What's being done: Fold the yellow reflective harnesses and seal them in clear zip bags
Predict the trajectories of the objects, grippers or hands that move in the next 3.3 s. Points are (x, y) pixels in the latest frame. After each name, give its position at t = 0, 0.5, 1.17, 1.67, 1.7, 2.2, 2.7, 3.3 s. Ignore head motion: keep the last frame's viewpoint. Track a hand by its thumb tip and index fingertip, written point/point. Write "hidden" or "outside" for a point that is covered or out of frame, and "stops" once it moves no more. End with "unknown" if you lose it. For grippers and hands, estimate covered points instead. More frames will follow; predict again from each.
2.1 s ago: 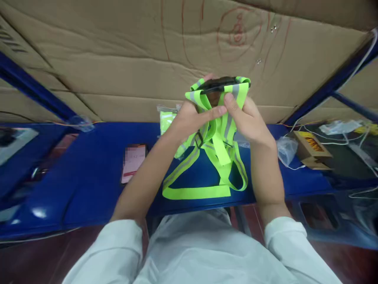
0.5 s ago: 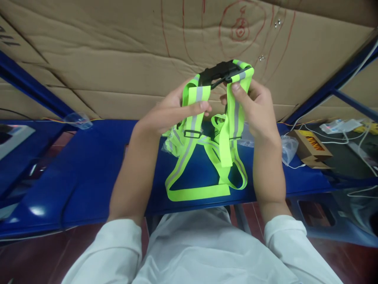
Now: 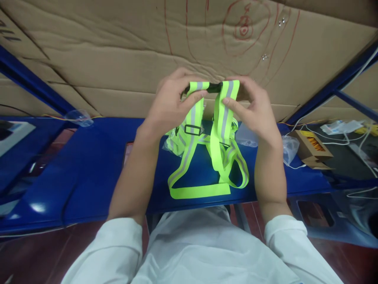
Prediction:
yellow reflective harness: (211, 133) (211, 129) (213, 124) (211, 120) (211, 123) (209, 117) (209, 112) (198, 100)
left hand: (210, 95)/(209, 84) (215, 84)/(205, 83) (214, 71)/(207, 88) (199, 116)/(196, 81) (196, 117)/(193, 82) (179, 118)/(178, 80) (180, 98)/(178, 69) (133, 48)/(143, 50)
right hand: (222, 100)/(227, 77) (217, 97)/(217, 88) (221, 94)/(233, 67) (228, 106)/(223, 93) (231, 108)/(226, 92) (246, 111)/(236, 101) (232, 95)/(233, 101) (220, 125)/(216, 115)

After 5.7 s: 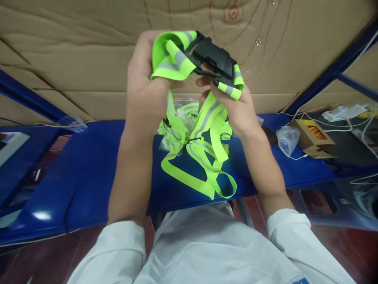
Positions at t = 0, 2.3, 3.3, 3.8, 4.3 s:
yellow reflective harness: (202, 103) (212, 124) (206, 109) (209, 99) (199, 103)
right hand: (203, 83)/(201, 87) (209, 89)/(213, 103) (213, 80)/(218, 104) (217, 72)/(217, 82) (211, 77)/(211, 96)

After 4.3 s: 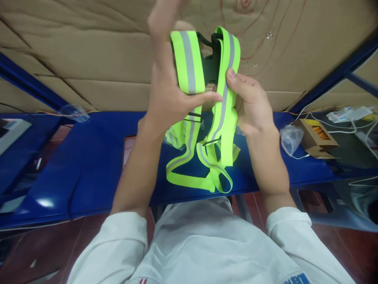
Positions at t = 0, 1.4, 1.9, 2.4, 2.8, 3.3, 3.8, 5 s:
yellow reflective harness: (207, 95) (211, 107) (215, 110) (215, 112) (220, 106) (225, 111) (227, 112) (218, 109)
right hand: (223, 67)/(220, 88) (225, 70)/(228, 61) (236, 60)/(235, 64) (218, 90)/(227, 46) (231, 82)/(233, 65) (234, 75)/(237, 60) unknown

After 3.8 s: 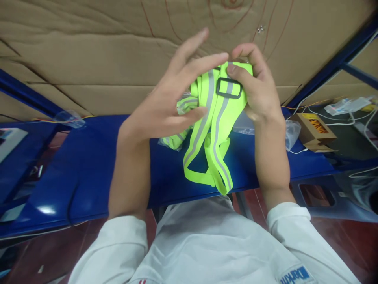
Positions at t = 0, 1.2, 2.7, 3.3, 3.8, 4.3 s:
yellow reflective harness: (217, 110) (210, 108) (206, 104) (200, 105) (206, 111) (211, 111)
left hand: (210, 126)/(225, 58) (216, 119)/(230, 78) (216, 112)/(221, 79) (211, 105)/(209, 78) (214, 114)/(205, 76) (214, 126)/(221, 76)

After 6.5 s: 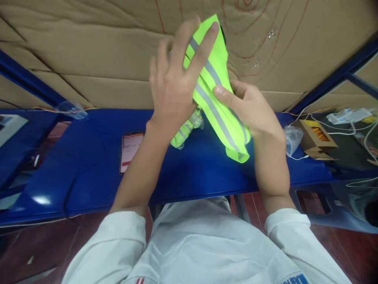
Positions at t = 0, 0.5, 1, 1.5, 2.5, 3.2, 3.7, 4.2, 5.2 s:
yellow reflective harness: (215, 85) (215, 90) (214, 90) (216, 84) (222, 67) (213, 71) (199, 63) (201, 57) (210, 64)
left hand: (198, 64)/(219, 24) (216, 80)/(225, 46) (207, 94)/(225, 48) (211, 123)/(222, 63) (199, 51)/(225, 57) (221, 87)/(217, 51) (212, 57)/(202, 55) (192, 34)/(215, 38) (207, 51)/(208, 52)
right hand: (211, 89)/(207, 91) (205, 77)/(210, 90) (204, 105)/(211, 104) (209, 83)/(216, 105) (212, 113)/(215, 109) (202, 101)/(202, 97) (205, 87)/(208, 90) (208, 65)/(213, 59) (216, 73)/(209, 64)

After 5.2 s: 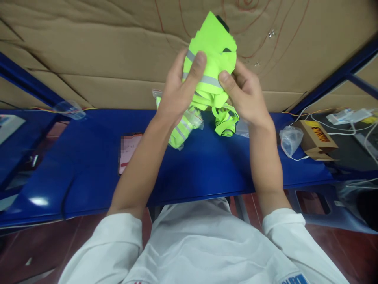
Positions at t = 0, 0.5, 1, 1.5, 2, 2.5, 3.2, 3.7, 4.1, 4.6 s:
yellow reflective harness: (210, 65) (213, 63) (219, 68) (229, 63) (205, 84) (184, 59) (220, 91) (223, 116) (216, 106) (222, 118)
clear zip bag: (243, 128) (243, 128) (243, 128) (243, 128) (243, 128) (243, 128) (243, 124) (245, 121) (241, 120) (249, 123)
left hand: (208, 52)/(208, 52) (222, 62)/(206, 57) (205, 64)/(209, 53) (230, 85)/(224, 45) (211, 73)/(213, 73) (187, 54)/(198, 51) (228, 101)/(221, 87) (224, 127)/(226, 110) (215, 118)/(219, 101) (220, 125)/(226, 112)
right hand: (217, 73)/(209, 65) (238, 56)/(214, 49) (250, 59)/(247, 11) (228, 71)/(274, 30) (247, 49)/(219, 41) (249, 107)/(257, 115) (230, 107)/(237, 117) (238, 104)/(237, 109) (238, 111)/(242, 99) (227, 112)/(233, 104)

